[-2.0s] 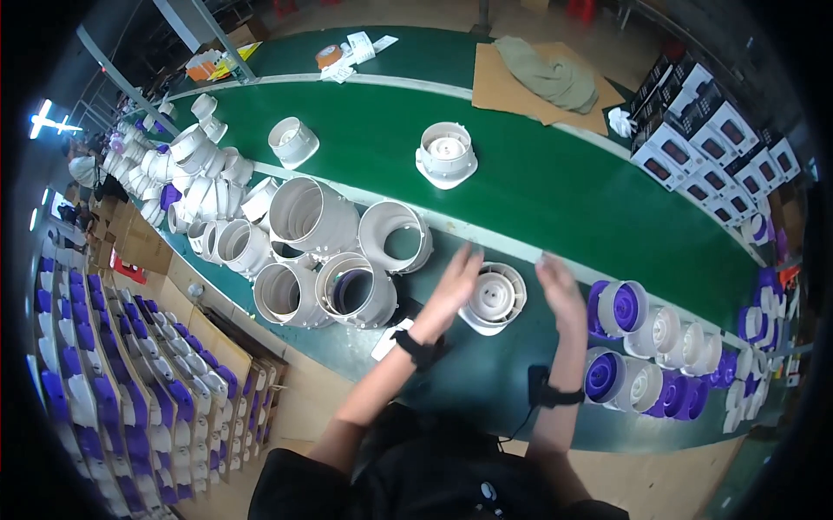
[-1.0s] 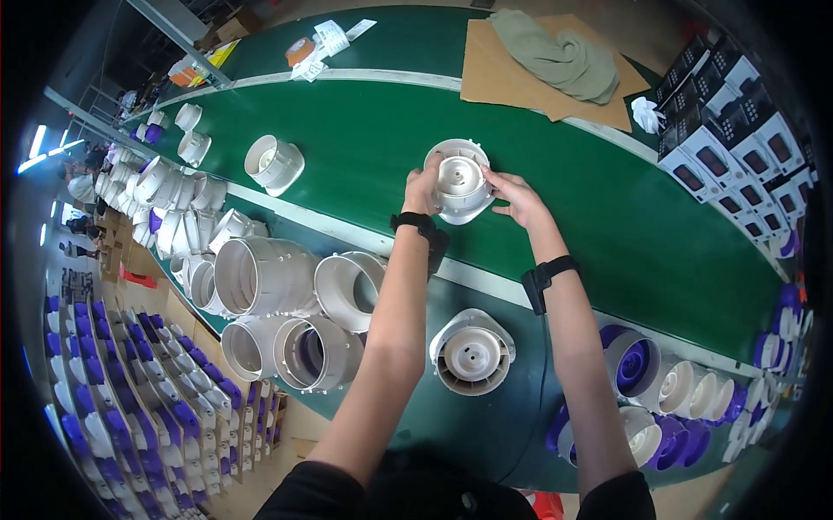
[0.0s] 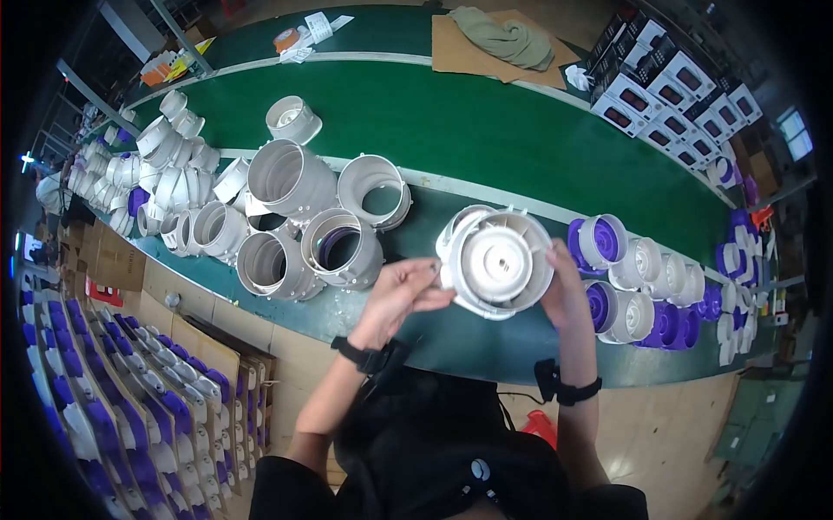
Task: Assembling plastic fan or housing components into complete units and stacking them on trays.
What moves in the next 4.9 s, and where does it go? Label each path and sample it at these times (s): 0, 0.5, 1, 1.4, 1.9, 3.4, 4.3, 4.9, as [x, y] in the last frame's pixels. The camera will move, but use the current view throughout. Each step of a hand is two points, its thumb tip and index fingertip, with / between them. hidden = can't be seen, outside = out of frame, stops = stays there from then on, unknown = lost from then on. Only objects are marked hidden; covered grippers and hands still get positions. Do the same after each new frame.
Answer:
white plastic fan housing: [498, 263] [427, 331] [311, 329] [286, 344] [294, 413] outside outside [140, 517]
white plastic fan housing: [463, 226] [463, 226] [463, 226] [468, 241] [462, 263] hidden hidden hidden
left hand: [433, 271]/[444, 266] [381, 337]/[390, 323] [267, 355]/[289, 337] [260, 376]/[271, 354] [287, 455]/[283, 433] outside outside [138, 517]/outside
right hand: [551, 250]/[540, 245] [473, 324]/[464, 312] [534, 236]/[526, 236] [507, 238]/[503, 237] [498, 275]/[497, 262] unknown

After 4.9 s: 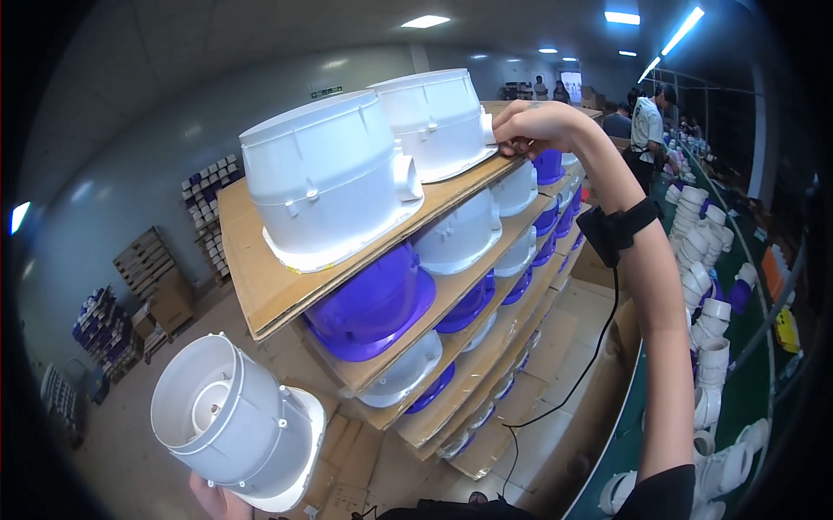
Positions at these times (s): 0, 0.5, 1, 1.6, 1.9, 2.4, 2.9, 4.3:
white plastic fan housing: [238, 424] [434, 467] [606, 332] [642, 163] [562, 93] [513, 110] [494, 110] hidden
left hand: [227, 472]/[222, 458] [339, 489]/[362, 467] [528, 392]/[552, 357] [612, 297]/[593, 241] [538, 410]/[549, 336] [335, 467]/[335, 397] [331, 434]/[356, 376] unknown
right hand: [494, 138]/[500, 150] [601, 232]/[589, 207] [630, 474]/[684, 415] [689, 240]/[692, 238] [628, 135]/[625, 126] [573, 149]/[560, 131] [552, 174]/[538, 130] unknown

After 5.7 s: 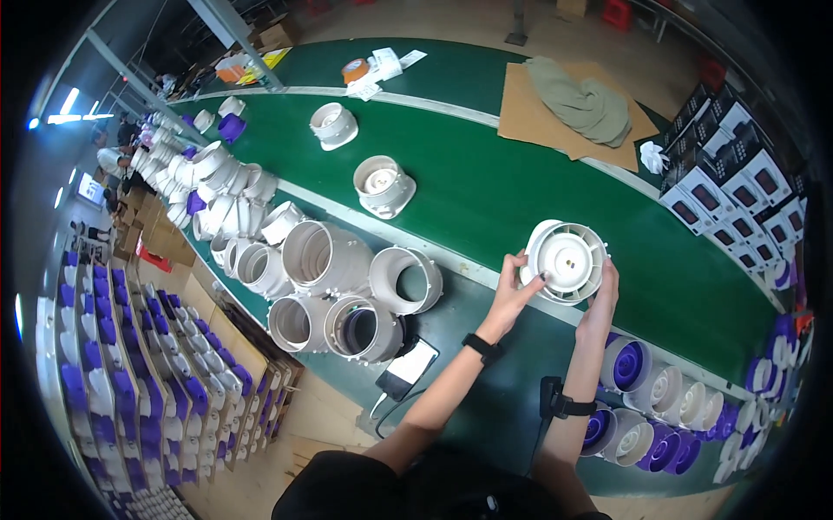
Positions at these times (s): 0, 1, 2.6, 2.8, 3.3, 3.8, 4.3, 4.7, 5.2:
white plastic fan housing: [564, 261] [315, 386] [255, 486] outside outside hidden hidden hidden hidden
white plastic fan housing: [384, 186] [384, 186] [457, 394] outside outside hidden hidden hidden [53, 379]
left hand: [546, 282]/[529, 261] [297, 410]/[300, 393] [263, 504]/[260, 494] outside outside unknown
right hand: [614, 262]/[605, 257] [455, 224]/[460, 213] [576, 272]/[577, 257] [476, 397]/[488, 365] [246, 511]/[242, 499] unknown

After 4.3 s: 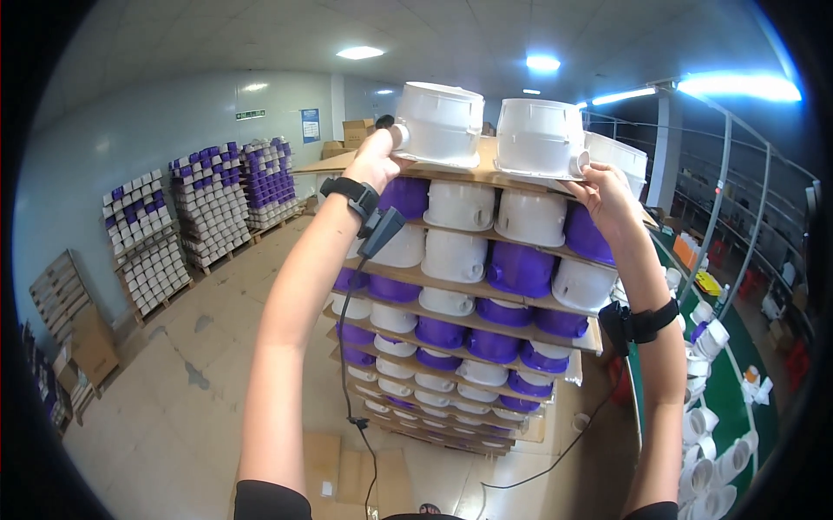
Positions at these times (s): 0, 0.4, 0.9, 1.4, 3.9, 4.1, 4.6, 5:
white plastic fan housing: [439, 125] [455, 137] [464, 137] [464, 141] hidden hidden hidden hidden
left hand: [403, 128]/[404, 122] [426, 134]/[433, 135] [424, 147]/[425, 157] [430, 148]/[421, 159] outside/[691, 519] unknown
right hand: [585, 168]/[580, 161] [570, 158]/[570, 160] [577, 169]/[580, 176] [546, 188]/[544, 180] unknown

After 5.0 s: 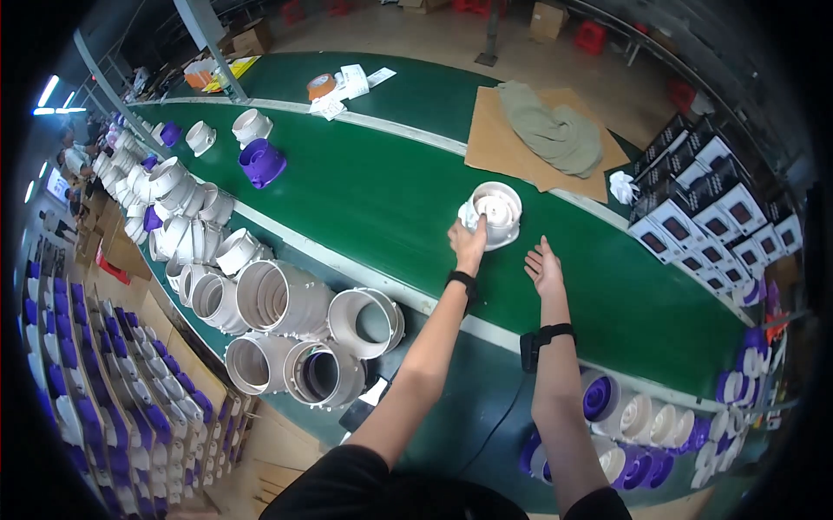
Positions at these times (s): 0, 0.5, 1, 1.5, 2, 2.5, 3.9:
white plastic fan housing: [492, 216] [506, 225] [543, 274] [455, 440] [274, 459] [146, 449] hidden
purple plastic fan housing: [262, 162] [262, 162] [262, 162] [262, 162] [262, 162] [262, 162] [350, 180]
left hand: [484, 217]/[456, 219] [484, 216]/[478, 218] [488, 272]/[483, 261] [388, 454]/[418, 393] [235, 495]/[256, 451] [144, 477]/[146, 455] [141, 340]/[142, 331]
right hand: [544, 236]/[536, 247] [535, 226]/[532, 226] [601, 280]/[581, 257] [560, 391]/[520, 354] [366, 431]/[364, 392] [452, 151]/[460, 138] [375, 196]/[376, 194]

